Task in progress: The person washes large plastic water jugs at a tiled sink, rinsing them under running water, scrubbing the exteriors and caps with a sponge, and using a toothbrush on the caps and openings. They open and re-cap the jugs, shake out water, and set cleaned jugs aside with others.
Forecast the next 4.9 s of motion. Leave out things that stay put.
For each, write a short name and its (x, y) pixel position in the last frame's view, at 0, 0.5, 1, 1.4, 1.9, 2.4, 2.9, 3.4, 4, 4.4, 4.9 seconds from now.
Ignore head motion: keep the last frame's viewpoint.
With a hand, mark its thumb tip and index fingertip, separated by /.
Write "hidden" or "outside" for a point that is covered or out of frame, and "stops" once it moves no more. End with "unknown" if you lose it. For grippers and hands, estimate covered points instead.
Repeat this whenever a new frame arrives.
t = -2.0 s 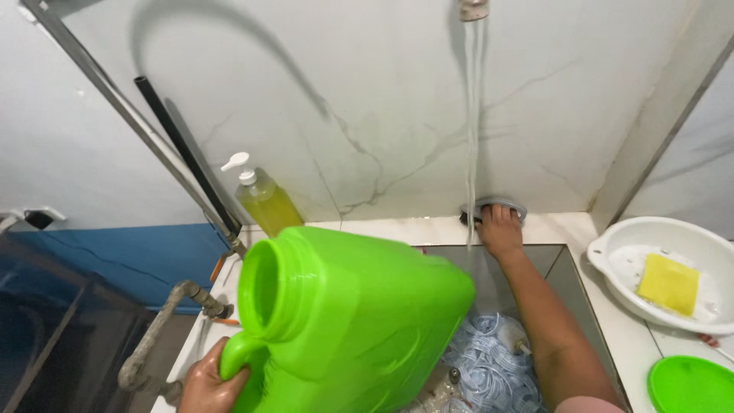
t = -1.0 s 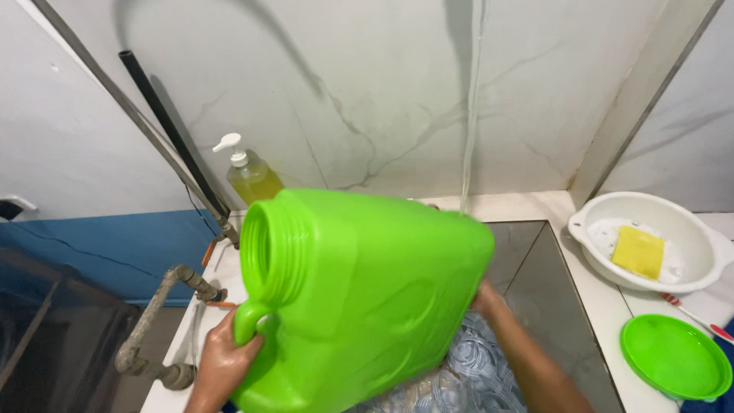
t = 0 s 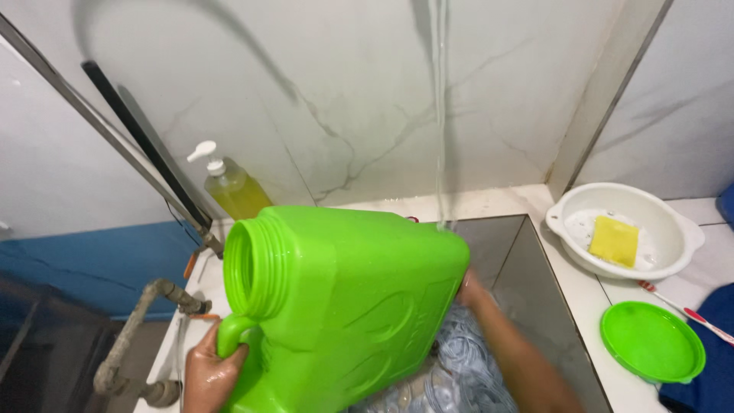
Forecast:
lime green water jug: (344, 307) (335, 302) (338, 327) (343, 326) (341, 330) (324, 346) (145, 398) outside outside outside outside
grey scrub brush: (436, 197) (444, 196) (451, 195) stops
green jug lid: (651, 342) (651, 342) (651, 342) (615, 338) (584, 334) (424, 251) (398, 295) outside outside outside outside
left hand: (241, 343)/(240, 319) (241, 339)/(241, 316) (271, 364)/(266, 344) (259, 350)/(260, 327) (237, 337)/(231, 341) (200, 388)/(189, 373) outside unknown
right hand: (448, 241)/(428, 244) (423, 276)/(412, 277) (440, 203)/(443, 183) (549, 304)/(565, 300) (582, 336)/(588, 331) (442, 267)/(426, 259) (391, 255)/(393, 235) outside unknown

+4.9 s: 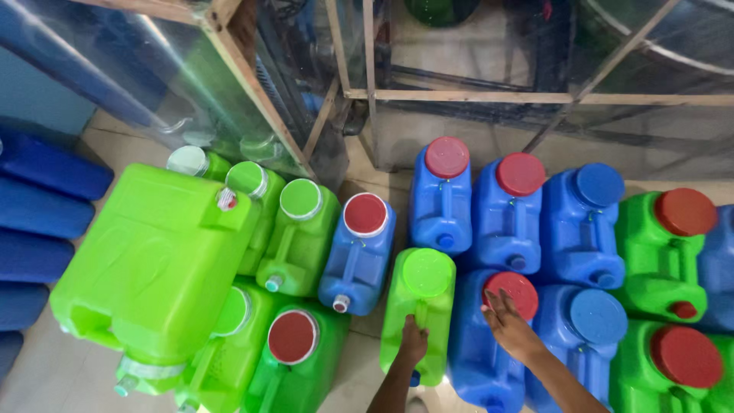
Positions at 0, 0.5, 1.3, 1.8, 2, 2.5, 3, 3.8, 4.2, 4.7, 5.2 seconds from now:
blue water jug: (358, 258) (370, 263) outside hidden hidden hidden hidden hidden hidden hidden hidden
large clear plastic cap seal: (365, 234) (365, 234) outside hidden hidden hidden hidden hidden hidden hidden hidden
small clear plastic spout seal: (341, 303) (348, 381) outside hidden hidden hidden hidden hidden hidden hidden hidden
left hand: (436, 318)/(416, 298) (376, 264)/(356, 246) outside unknown
right hand: (477, 303)/(484, 282) (501, 317)/(503, 291) outside unknown

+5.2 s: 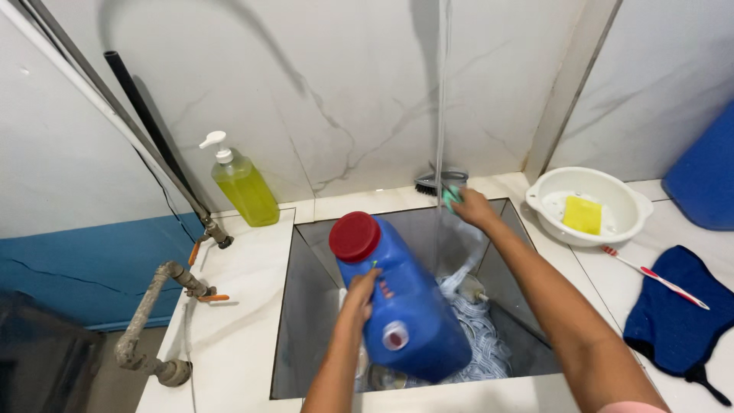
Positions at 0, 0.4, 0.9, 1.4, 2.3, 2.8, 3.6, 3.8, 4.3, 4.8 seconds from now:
blue water jug: (407, 304) (412, 288) (400, 288) (410, 287) (402, 296) (402, 297) (434, 301) (440, 295) (445, 303) (407, 310)
large red jug cap: (354, 235) (345, 239) (343, 237) (366, 230) (349, 252) (358, 242) (463, 247) (472, 235) (499, 247) (402, 248)
mint-handled scissors: (450, 196) (458, 236) (461, 295) (463, 287) (504, 305) (537, 284) (574, 299) (584, 304) (612, 316) (612, 316)
yellow sponge: (581, 215) (581, 215) (581, 215) (581, 215) (581, 215) (581, 215) (559, 213) (534, 192) (474, 206) (420, 219)
small clear plastic spout seal: (396, 335) (444, 254) (436, 270) (451, 295) (492, 324) hidden hidden hidden hidden hidden
left hand: (383, 263)/(386, 270) (395, 225)/(396, 227) (386, 233)/(391, 237) (411, 240)/(414, 243) (403, 247)/(406, 249) (397, 270)/(399, 275) (424, 286)/(415, 268) (449, 270)/(430, 263) (461, 286)/(437, 283) (391, 289)/(370, 294)
right hand: (443, 201)/(453, 199) (451, 237)/(462, 265) (458, 292)/(461, 318) (471, 299)/(471, 278) (495, 302)/(509, 298) (545, 293)/(555, 278) (545, 216)/(550, 199) (523, 205)/(532, 186) (448, 244)/(452, 243) (422, 220)/(418, 221)

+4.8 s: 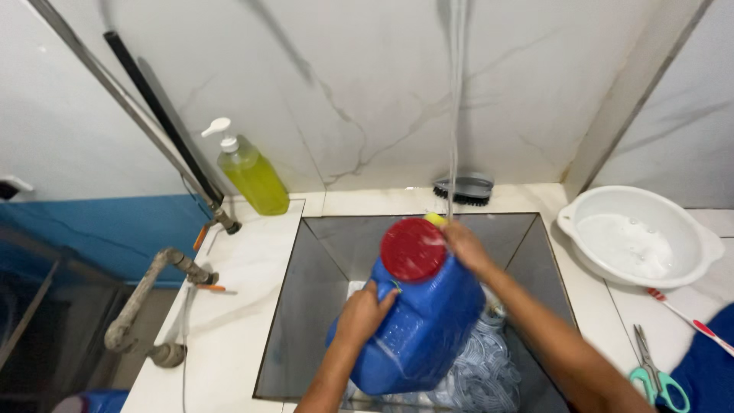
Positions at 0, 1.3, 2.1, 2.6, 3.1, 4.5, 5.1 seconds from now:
blue water jug: (411, 315) (391, 312) (398, 313) (423, 318) (400, 322) (394, 317) (414, 321)
large red jug cap: (413, 249) (343, 249) (369, 245) (407, 316) (346, 350) (342, 340) (380, 334)
yellow sponge: (436, 220) (440, 262) (413, 258) (425, 256) (365, 230) (409, 270) (471, 269)
left hand: (396, 292)/(374, 293) (343, 281)/(334, 298) (346, 273)/(349, 287) (380, 258)/(376, 244) (374, 284)/(367, 260) (370, 262)/(357, 256) (381, 254)/(366, 256)
right hand: (439, 221)/(435, 220) (435, 259)/(433, 265) (399, 280)/(413, 257) (432, 263)/(423, 258) (371, 242)/(374, 233) (398, 299)/(408, 271) (484, 278)/(477, 268)

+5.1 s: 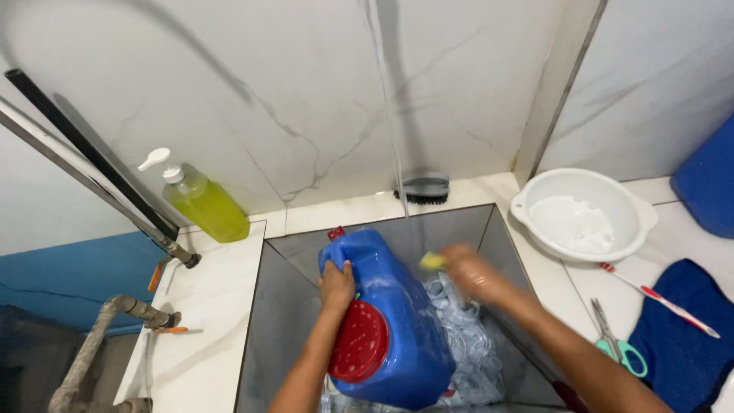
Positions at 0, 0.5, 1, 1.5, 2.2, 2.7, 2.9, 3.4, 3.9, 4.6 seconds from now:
blue water jug: (390, 321) (400, 319) (416, 307) (394, 314) (409, 307) (421, 315) (429, 322) (429, 318) (411, 318) (424, 330)
large red jug cap: (358, 341) (346, 345) (441, 286) (383, 242) (431, 234) (459, 270) (477, 288) (475, 281) (457, 257) (386, 226)
yellow sponge: (434, 262) (572, 223) stops
left hand: (348, 260)/(334, 264) (400, 271)/(389, 246) (393, 245)/(378, 240) (365, 290)/(347, 286) (403, 248)/(395, 238) (409, 281)/(403, 271) (421, 288)/(415, 278) (423, 285)/(414, 279) (390, 287)/(388, 272) (411, 317)/(403, 307)
right hand: (450, 269)/(442, 260) (411, 209)/(409, 218) (401, 203)/(397, 212) (406, 196)/(402, 206) (404, 178)/(396, 188) (443, 281)/(439, 253) (437, 274)/(448, 264) (444, 275)/(445, 263) (459, 247)/(446, 212) (422, 192)/(411, 203)

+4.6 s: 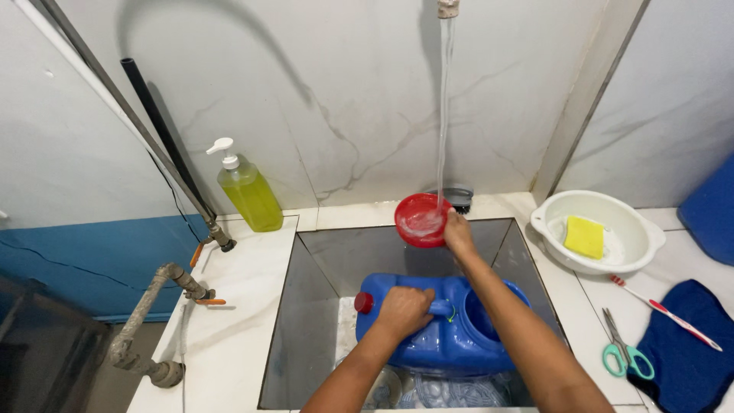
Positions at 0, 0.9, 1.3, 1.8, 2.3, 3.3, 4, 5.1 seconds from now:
blue water jug: (442, 327) (418, 303) (426, 307) (418, 310) (426, 303) (428, 303) (425, 303) (431, 308)
large red jug cap: (423, 219) (612, 347) (618, 357) stops
red and white toothbrush: (665, 312) (665, 312) (665, 312) (665, 312) (656, 310) (455, 274) (658, 322) (636, 314)
left hand: (430, 314)/(423, 304) (407, 269)/(392, 266) (428, 277)/(411, 274) (410, 275)/(392, 269) (413, 272)/(398, 267) (427, 275)/(413, 270) (418, 275)/(402, 271) (424, 267)/(420, 279)
right hand: (450, 200)/(437, 210) (613, 310)/(609, 311) (411, 240)/(428, 252) (429, 213)/(423, 219) (676, 322)/(678, 318) (478, 308)/(459, 276) (589, 298)/(580, 282) (425, 272)/(421, 238)

